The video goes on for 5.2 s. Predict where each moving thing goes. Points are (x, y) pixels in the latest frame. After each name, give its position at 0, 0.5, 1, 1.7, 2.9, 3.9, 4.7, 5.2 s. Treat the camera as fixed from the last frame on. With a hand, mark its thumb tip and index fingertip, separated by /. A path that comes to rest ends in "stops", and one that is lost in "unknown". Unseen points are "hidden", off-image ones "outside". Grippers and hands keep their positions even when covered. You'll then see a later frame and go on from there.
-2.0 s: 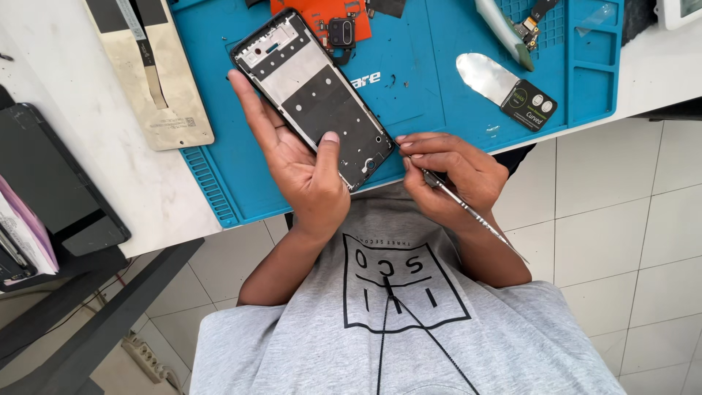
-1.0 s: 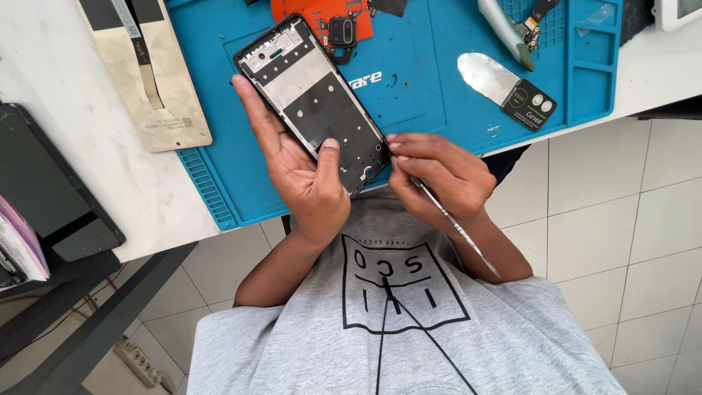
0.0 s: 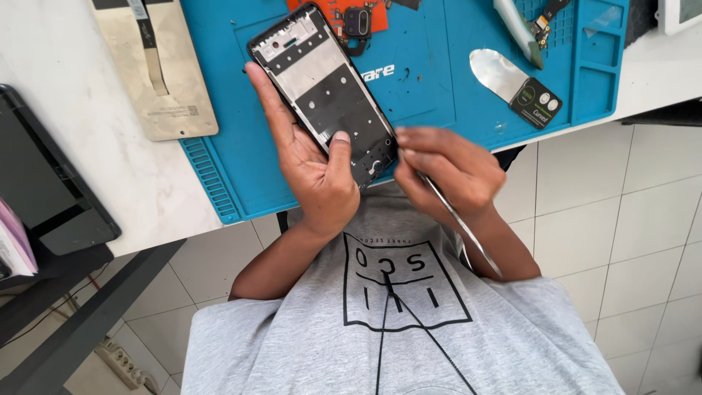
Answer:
double-ended metal spudger: (452, 211) (436, 184) (431, 182) (471, 179) (487, 187) (468, 208) (455, 222) (438, 204)
right hand: (400, 145)/(404, 158) (385, 116)/(393, 136) (385, 113)/(388, 133) (397, 132)/(404, 151) (413, 141)/(419, 162) (406, 148)/(416, 163) (407, 149)/(412, 170) (396, 131)/(397, 149)

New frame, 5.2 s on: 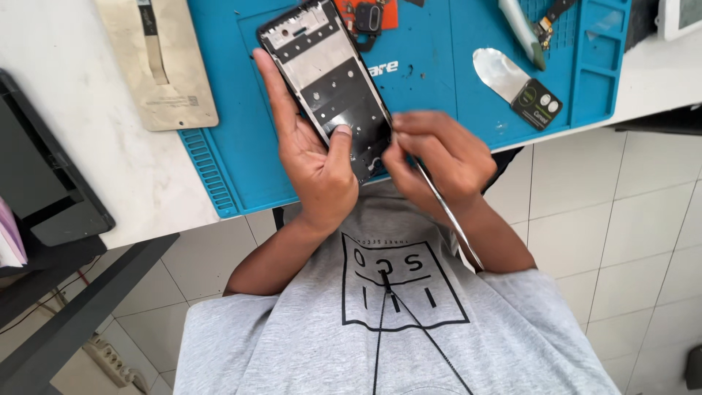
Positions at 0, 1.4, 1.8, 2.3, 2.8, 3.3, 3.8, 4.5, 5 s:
black phone frame: (327, 88) (331, 88) (332, 88) (330, 90) (326, 90) (326, 93) (321, 136) stops
double-ended metal spudger: (440, 200) (455, 216) (457, 221) (449, 207) (444, 185) (440, 185) (440, 228) (405, 185) (403, 183)
left hand: (341, 122)/(259, 56) (342, 119)/(260, 54) (342, 119)/(260, 54) (343, 124)/(258, 55) (342, 126)/(257, 55) (341, 128)/(256, 56) (336, 168)/(254, 109) stops
right hand: (400, 126)/(401, 144) (410, 144)/(409, 157) (414, 155)/(415, 170) (404, 140)/(406, 156) (396, 118)/(397, 139) (390, 117)/(389, 136) (385, 165)/(394, 187) (359, 122)/(360, 139) (357, 118)/(358, 139)

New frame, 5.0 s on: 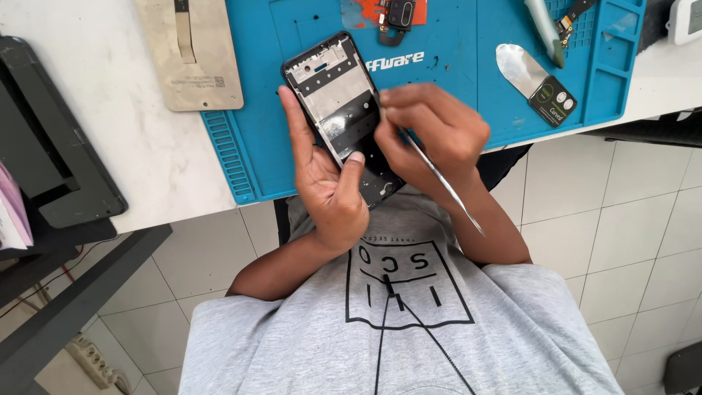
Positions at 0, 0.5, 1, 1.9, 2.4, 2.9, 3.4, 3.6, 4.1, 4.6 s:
black phone frame: (347, 121) (349, 122) (346, 122) (350, 123) (347, 123) (350, 125) (352, 124) (352, 123) (370, 130) (410, 127)
double-ended metal spudger: (433, 168) (424, 157) (427, 166) (434, 163) (443, 110) (446, 107) (457, 121) (472, 152) (502, 103) (484, 61)
left hand: (360, 153)/(282, 91) (358, 149)/(281, 89) (356, 150)/(281, 88) (357, 150)/(283, 88) (358, 153)/(285, 88) (357, 150)/(283, 87) (360, 151)/(287, 85) (361, 148)/(286, 85) (381, 174)/(309, 109) (410, 187)/(374, 135)
right hand: (390, 103)/(390, 123) (380, 86)/(378, 104) (385, 99)/(383, 120) (380, 99)/(381, 118) (367, 73)/(383, 86) (369, 63)/(375, 82) (381, 77)/(385, 93) (392, 108)/(395, 126) (463, 89)/(449, 89) (449, 71)/(449, 77)

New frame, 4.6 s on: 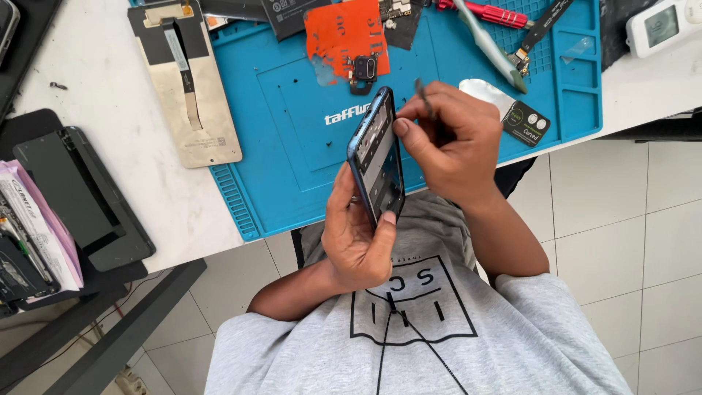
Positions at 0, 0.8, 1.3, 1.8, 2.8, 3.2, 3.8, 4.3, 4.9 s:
black phone frame: (377, 162) (368, 158) (367, 164) (378, 181) (381, 175) (348, 153) (380, 171) (389, 167) (392, 172)
double-ended metal spudger: (426, 104) (466, 119) (432, 109) (446, 137) (404, 151) (442, 133) (461, 151) (471, 159) (471, 167)
left hand: (385, 215)/(345, 173) (380, 203)/(333, 156) (379, 210)/(328, 164) (385, 230)/(338, 185) (395, 213)/(360, 165) (367, 169)/(330, 115) (394, 177)/(351, 95) (415, 194)/(353, 82) (410, 207)/(362, 87)
right hand: (396, 115)/(399, 119) (434, 120)/(430, 143) (394, 113)/(391, 124) (409, 124)/(410, 149) (398, 130)/(396, 134) (415, 122)/(409, 129) (416, 175)/(413, 163) (430, 178)/(426, 169) (429, 176)/(435, 176)

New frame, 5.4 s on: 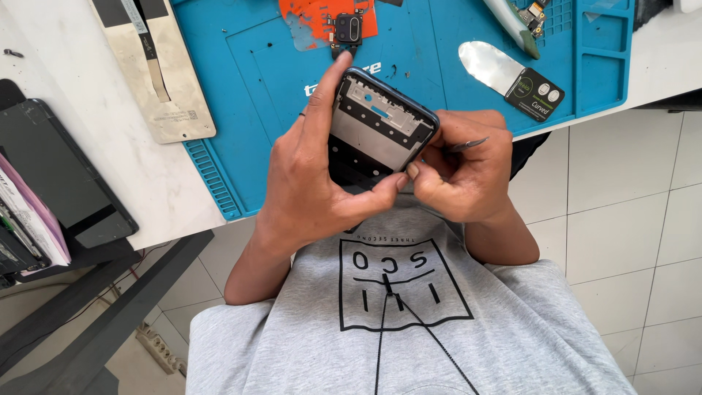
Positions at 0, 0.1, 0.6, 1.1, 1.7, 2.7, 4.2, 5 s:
black phone frame: (373, 145) (373, 143) (339, 129) (339, 122) (394, 124) (413, 101) (410, 95) (392, 132)
double-ended metal spudger: (456, 148) (458, 147) (575, 158) outside outside (565, 147) (507, 191) (564, 157)
left hand: (401, 172)/(344, 61) (401, 171)/(343, 80) (380, 143)/(319, 100) (386, 122)/(331, 73) (427, 122)/(387, 71) (450, 103)/(402, 62) (453, 91)/(400, 51) (415, 129)/(374, 74)
right hand: (416, 162)/(426, 165) (425, 163)/(427, 165) (448, 128)/(467, 149) (669, 125)/(680, 133) (687, 81)/(694, 91) (491, 101)/(511, 108) (467, 122)/(484, 136) (617, 192)/(486, 98)

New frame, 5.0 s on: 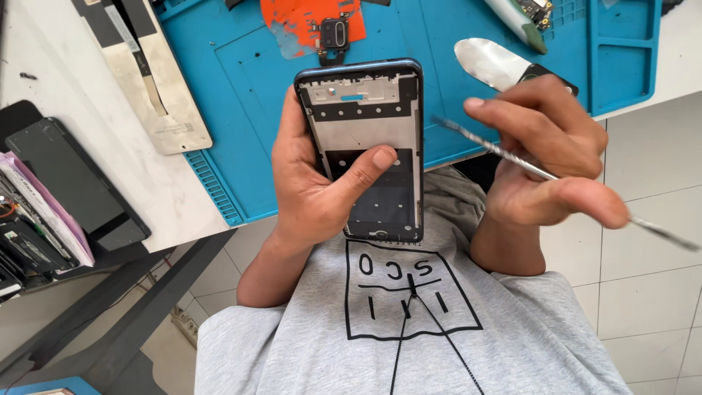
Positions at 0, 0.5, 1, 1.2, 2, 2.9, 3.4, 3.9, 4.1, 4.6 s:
black phone frame: (366, 151) (371, 174) (369, 170) (351, 159) (364, 176) (367, 180) (359, 176) (361, 181) stops
double-ended metal spudger: (554, 179) (481, 184) (475, 200) (466, 194) (448, 206) (458, 206) (454, 189) stops
left hand: (389, 149)/(347, 90) (391, 185)/(346, 133) (392, 186)/(341, 135) (367, 166)/(334, 126) (383, 188)/(352, 149) (338, 164)/(349, 167) (376, 146)/(341, 112) (344, 129)/(345, 123) (384, 153)/(348, 134) (335, 125)/(345, 114)
right hand: (608, 224)/(475, 109) (436, 199)/(430, 146) (434, 167)/(434, 162) (405, 203)/(416, 143) (389, 161)/(389, 164) (396, 165)/(399, 166) (391, 157)/(396, 160) (391, 158)/(396, 168) stops

